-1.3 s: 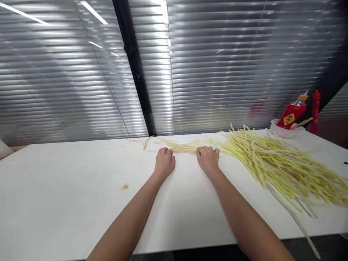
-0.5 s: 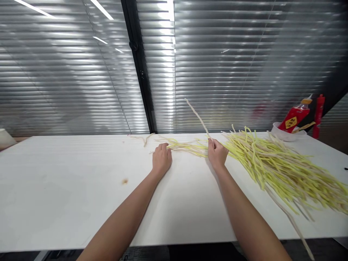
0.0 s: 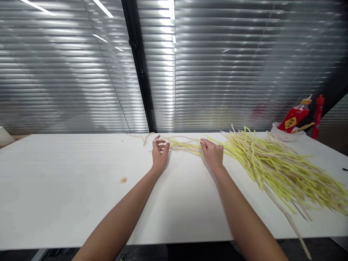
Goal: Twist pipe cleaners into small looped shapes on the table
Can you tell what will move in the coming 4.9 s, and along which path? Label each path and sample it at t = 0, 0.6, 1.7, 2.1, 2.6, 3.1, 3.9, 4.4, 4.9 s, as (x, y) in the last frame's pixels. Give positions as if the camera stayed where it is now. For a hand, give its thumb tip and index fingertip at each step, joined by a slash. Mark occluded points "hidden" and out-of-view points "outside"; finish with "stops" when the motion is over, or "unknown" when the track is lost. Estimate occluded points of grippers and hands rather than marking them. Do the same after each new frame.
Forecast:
beige pipe cleaner: (184, 137) (182, 142) (183, 129) (180, 128) (180, 129) (183, 131) (185, 138) (184, 147) (182, 152)
left hand: (169, 144)/(160, 136) (158, 141)/(158, 142) (182, 152)/(182, 149) (182, 152)/(183, 148) (184, 154)/(185, 149) (185, 157)/(187, 151) (188, 158)/(190, 159) (185, 154)/(186, 149) (183, 152)/(186, 154)
right hand: (203, 142)/(201, 141) (199, 144)/(205, 152) (188, 148)/(186, 150) (185, 149)/(181, 148) (184, 151)/(180, 148) (184, 152)/(182, 148) (184, 150)/(184, 151) (184, 152)/(184, 155) (182, 158)/(184, 162)

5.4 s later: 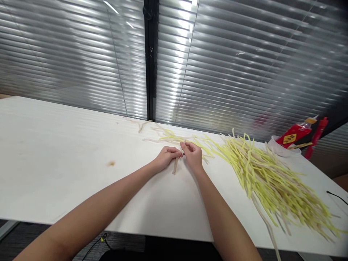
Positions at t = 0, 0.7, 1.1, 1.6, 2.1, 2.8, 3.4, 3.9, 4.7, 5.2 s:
beige pipe cleaner: (178, 157) (178, 159) (178, 159) (178, 158) (179, 158) (179, 151) (182, 151) (181, 146) stops
left hand: (182, 153)/(182, 157) (181, 155)/(182, 159) (182, 156)/(182, 160) (182, 156)/(183, 159) (183, 154)/(184, 159) (180, 151)/(181, 155) (181, 151)/(183, 156) (180, 147)/(180, 152) (180, 150)/(184, 150) (178, 151)/(183, 150)
right hand: (182, 143)/(181, 145) (183, 142)/(181, 146) (186, 141)/(182, 144) (187, 141)/(183, 143) (188, 140)/(185, 141) (181, 146)/(180, 145) (184, 145)/(187, 148) (182, 145)/(180, 142) (188, 141)/(187, 141) (188, 145)/(182, 140)

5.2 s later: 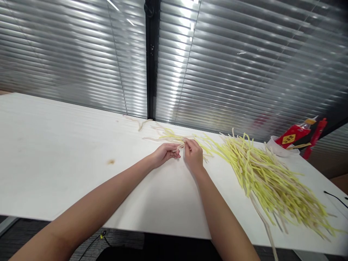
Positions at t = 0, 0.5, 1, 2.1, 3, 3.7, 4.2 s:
beige pipe cleaner: (182, 146) (178, 146) (180, 145) (183, 146) (182, 146) (182, 146) (177, 157)
left hand: (178, 149)/(182, 149) (176, 147)/(179, 148) (175, 145)/(180, 147) (180, 146)/(182, 147) (180, 146)/(182, 146) (178, 147)/(179, 146) (168, 145)/(170, 140)

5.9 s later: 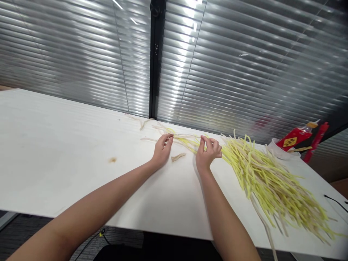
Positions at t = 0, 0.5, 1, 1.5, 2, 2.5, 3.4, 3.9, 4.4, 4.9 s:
beige pipe cleaner: (186, 136) (184, 146) (180, 145) (180, 144) (181, 145) (182, 141) (185, 144) (177, 143) (174, 148) (182, 146)
left hand: (172, 138)/(174, 136) (172, 135)/(174, 138) (170, 135)/(173, 138) (170, 134)/(171, 137) (178, 139)/(179, 136) (182, 147)/(184, 147) (184, 150)/(184, 148) (176, 142)/(176, 142) (173, 145)/(177, 147) (178, 151)/(181, 152)
right hand: (204, 139)/(201, 137) (197, 141)/(195, 136) (190, 144)/(186, 139) (190, 144)/(183, 143) (185, 144)/(183, 141) (194, 142)/(197, 130) (188, 142)/(187, 141) (181, 149)/(177, 147) (178, 151)/(173, 152) (186, 144)/(183, 143)

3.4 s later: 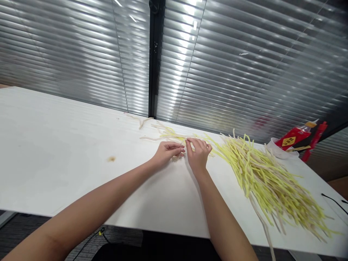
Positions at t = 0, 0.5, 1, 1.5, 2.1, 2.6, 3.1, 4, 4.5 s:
beige pipe cleaner: (184, 144) (176, 142) (174, 148) (182, 145) stops
left hand: (184, 149)/(184, 148) (176, 141)/(175, 141) (172, 144)/(176, 146) (178, 150)/(181, 151) (178, 146)/(178, 147) (178, 147)/(179, 146) (178, 146)/(178, 147) (172, 142)/(175, 141) (173, 143)/(174, 142)
right hand: (188, 141)/(187, 140) (180, 148)/(177, 146) (177, 151)/(172, 151) (185, 143)/(182, 143) (192, 142)/(190, 142) stops

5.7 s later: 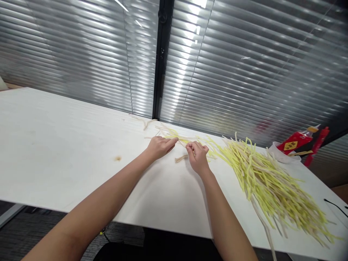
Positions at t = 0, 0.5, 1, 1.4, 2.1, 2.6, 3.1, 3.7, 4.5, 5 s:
left hand: (172, 142)/(176, 141) (176, 146)/(177, 146) (178, 148)/(179, 148) (175, 149)/(178, 149) (174, 148)/(178, 147) (177, 147)/(179, 148) (180, 149)/(178, 151) (178, 151)/(174, 153) stops
right hand: (189, 147)/(187, 149) (186, 147)/(184, 146) (185, 148)/(181, 146) (184, 149)/(180, 149) (184, 148)/(180, 146) (186, 147)/(183, 147) (184, 149)/(181, 150) stops

